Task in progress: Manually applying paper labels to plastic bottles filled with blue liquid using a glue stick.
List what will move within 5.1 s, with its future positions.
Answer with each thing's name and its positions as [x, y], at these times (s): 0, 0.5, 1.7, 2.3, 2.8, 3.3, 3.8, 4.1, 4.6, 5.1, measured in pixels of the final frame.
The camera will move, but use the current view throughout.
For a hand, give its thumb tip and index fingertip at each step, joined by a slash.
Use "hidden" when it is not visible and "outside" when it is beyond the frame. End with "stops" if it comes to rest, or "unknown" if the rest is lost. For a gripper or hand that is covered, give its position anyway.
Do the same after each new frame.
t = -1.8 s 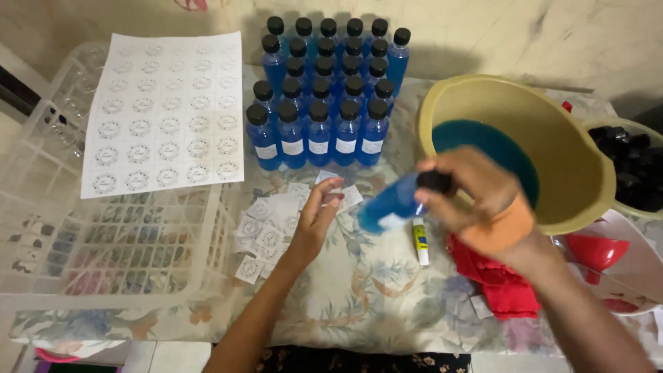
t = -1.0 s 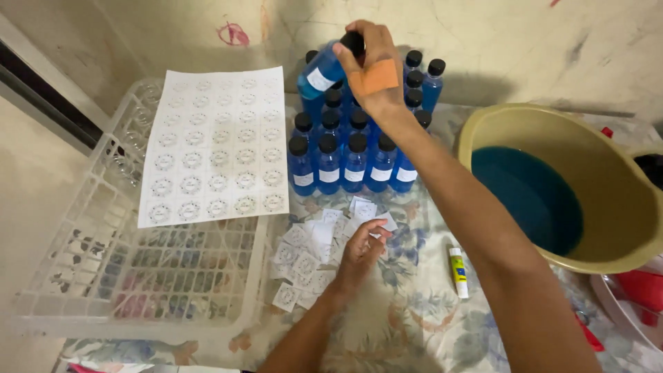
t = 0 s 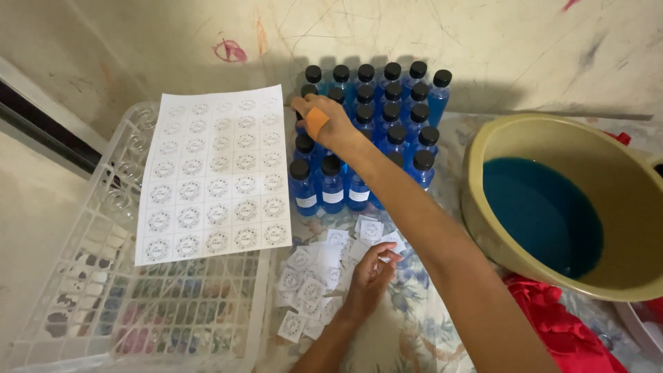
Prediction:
blue liquid bottle with black cap: [416, 103] [416, 103] [416, 102] [454, 69] [507, 229] [450, 339] [419, 323] [455, 331] [456, 352] [456, 324]
red cloth: [554, 326] [554, 326] [554, 326] [554, 326] [554, 326] [554, 326] [563, 325] [512, 347] [482, 297] [490, 313]
left hand: [392, 263]/[396, 248] [391, 262]/[397, 247] [393, 264]/[398, 247] [396, 268]/[400, 253] [401, 278]/[406, 260] [462, 362]/[457, 303] [406, 313]/[432, 299] [447, 317]/[469, 303] [439, 317]/[455, 294] [452, 330]/[472, 290]
right hand: [301, 119]/[298, 111] [343, 80]/[333, 74] [409, 94]/[420, 79] [469, 32]/[485, 17] [542, 205]/[542, 170] [496, 338]/[500, 283] [575, 334]/[567, 305] [519, 356]/[520, 312] [479, 285]/[469, 257] [495, 278]/[485, 235]

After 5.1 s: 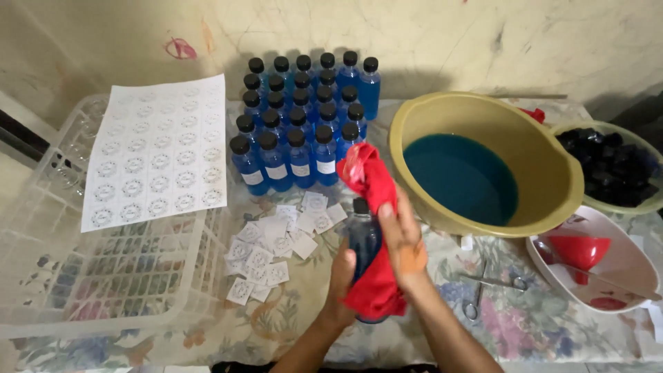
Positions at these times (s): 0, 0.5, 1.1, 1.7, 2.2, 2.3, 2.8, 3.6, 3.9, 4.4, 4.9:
blue liquid bottle with black cap: [363, 254] [361, 248] [357, 258] [359, 262] [365, 263] [351, 257] [359, 262] [350, 260] [362, 266] [360, 273] [366, 277]
red cloth: [378, 233] [371, 245] [367, 236] [379, 243] [385, 239] [374, 257] [380, 235] [360, 258] [373, 238] [370, 233] [379, 226]
left hand: [349, 251]/[374, 224] [346, 241]/[338, 209] [344, 241]/[361, 227] [348, 249]/[359, 231] [351, 244]/[352, 213] [332, 236]/[347, 214] [368, 255]/[366, 220] [334, 240]/[349, 221] [361, 257]/[366, 231] [340, 247]/[366, 233] [360, 259]/[369, 239]
right hand: [384, 207]/[385, 179] [385, 214]/[379, 186] [380, 246]/[386, 213] [383, 259]/[392, 228] [391, 243]/[408, 189] [374, 289]/[389, 259] [383, 267]/[383, 252] [368, 293]/[381, 257] [377, 260]/[387, 224] [378, 258]/[385, 226] [389, 246]/[388, 216]

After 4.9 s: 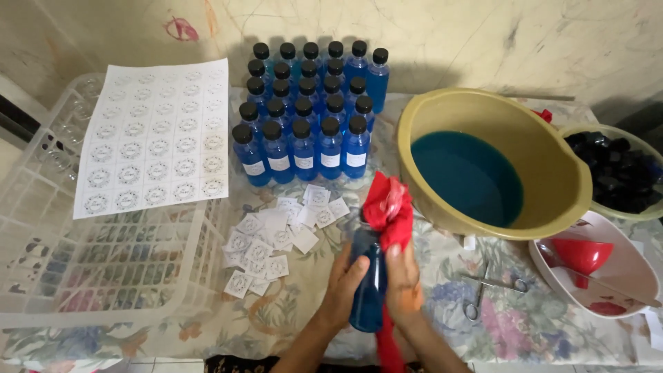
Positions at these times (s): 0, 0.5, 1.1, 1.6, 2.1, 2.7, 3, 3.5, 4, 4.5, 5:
blue liquid bottle with black cap: [368, 274] [364, 271] [366, 280] [353, 228] [347, 225] stops
red cloth: [391, 226] [388, 225] [381, 339] [475, 252] [478, 267] [457, 272] stops
yellow and white glue stick: [409, 251] [409, 251] [409, 251] [409, 251] [409, 251] [417, 244] [421, 249] [418, 267] [409, 283] [400, 280] [370, 293]
small white paper label: hidden hidden hidden hidden hidden hidden [270, 224] [325, 234] [368, 250] [374, 256] [363, 257]
left hand: [365, 257]/[374, 237] [362, 257]/[360, 230] [372, 303]/[350, 252] [356, 237]/[343, 203] [347, 239]/[342, 202] [286, 229]/[274, 207] [276, 216]/[272, 214] [310, 235]/[334, 226] [351, 255]/[375, 245] [357, 263]/[365, 236] [347, 263]/[365, 249]
right hand: [394, 244]/[394, 213] [384, 260]/[390, 236] [381, 279]/[371, 276] [480, 260]/[485, 251] [417, 255]/[423, 235] [418, 233]/[419, 217] [448, 239]/[428, 231] [434, 276]/[427, 255] [407, 291]/[403, 274] [405, 286]/[391, 259] [363, 304]/[363, 277]

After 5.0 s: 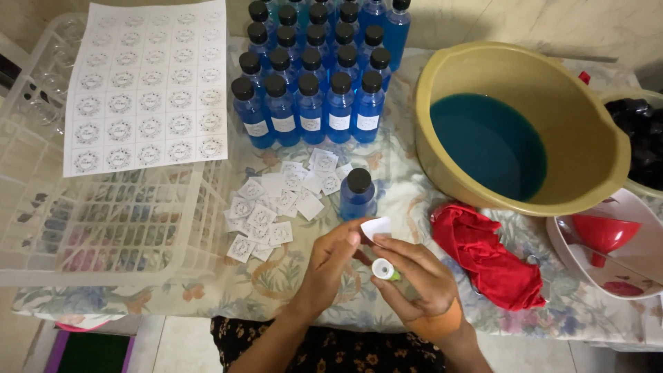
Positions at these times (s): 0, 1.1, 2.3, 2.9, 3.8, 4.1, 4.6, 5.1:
yellow and white glue stick: [386, 270] [430, 262] [433, 258] [433, 259] [428, 245] [416, 255] [415, 256] [403, 256]
small white paper label: [376, 229] [389, 239] [391, 238] [393, 236] [389, 233] [383, 223] [385, 226] [389, 225]
left hand: [359, 235]/[379, 221] [386, 251]/[400, 224] [386, 248]/[401, 224] [385, 248]/[401, 224] [384, 238]/[398, 223] [376, 233]/[392, 214] [361, 227]/[394, 212] [351, 227]/[397, 215]
right hand: [374, 277]/[376, 250] [417, 276]/[441, 258] [419, 269]/[440, 254] [422, 268]/[440, 253] [413, 253]/[429, 241] [403, 262]/[416, 248] [402, 266]/[414, 250] [394, 265]/[405, 248]

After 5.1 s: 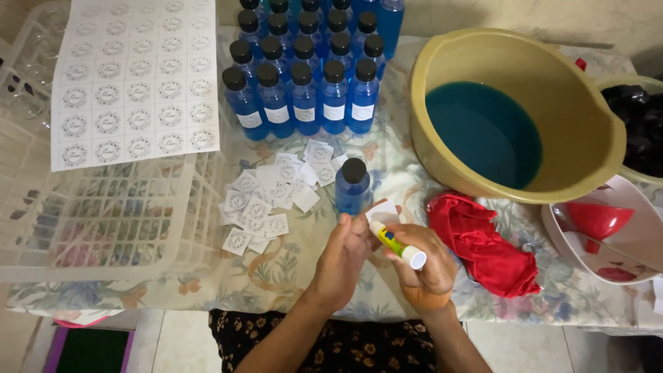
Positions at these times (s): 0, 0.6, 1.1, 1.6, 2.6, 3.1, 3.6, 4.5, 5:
yellow and white glue stick: [396, 243] [410, 234] [402, 239] [393, 245] [403, 233] [396, 234] [423, 225] [403, 245] [395, 242]
left hand: [344, 216]/[391, 204] [358, 221]/[388, 207] [359, 221]/[388, 203] [365, 222]/[385, 207] [374, 227]/[388, 210] [372, 227]/[390, 211] [370, 227]/[380, 216] [368, 224]/[385, 207] [352, 219]/[390, 209]
right hand: [387, 254]/[399, 236] [397, 244]/[412, 230] [394, 247]/[406, 231] [384, 255]/[394, 237] [393, 241]/[407, 226] [389, 241]/[400, 224] [412, 230]/[429, 216] [393, 253]/[403, 238] [386, 248]/[397, 234]

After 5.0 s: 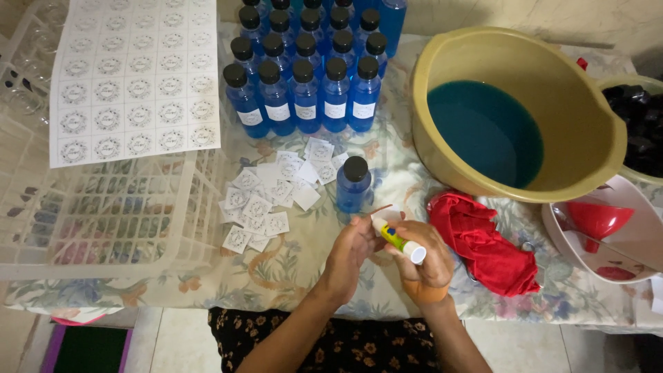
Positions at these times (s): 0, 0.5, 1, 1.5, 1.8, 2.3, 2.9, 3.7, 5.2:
blue liquid bottle with black cap: [352, 185] [352, 185] [352, 185] [352, 185] [352, 185] [352, 185] [352, 185] [349, 186] [361, 213]
yellow and white glue stick: [398, 240] [410, 233] [392, 237] [403, 233] [438, 200] [406, 195] stops
small white paper label: [386, 217] [379, 219] [381, 216] [378, 224] [368, 222] [370, 234] [377, 253] [433, 228] [368, 231]
left hand: [354, 217]/[393, 208] [346, 216]/[386, 204] [348, 219]/[384, 206] [373, 230]/[384, 209] [359, 226]/[367, 207] [367, 234]/[373, 217] [375, 249]/[382, 207] [359, 213]/[335, 161] [355, 224]/[361, 186]
right hand: [388, 247]/[400, 232] [397, 241]/[411, 227] [382, 241]/[398, 228] [394, 237]/[409, 225] [423, 205]/[438, 194] [401, 211]/[403, 194] [388, 245]/[378, 235] [446, 230]/[448, 232] [384, 228]/[389, 227]

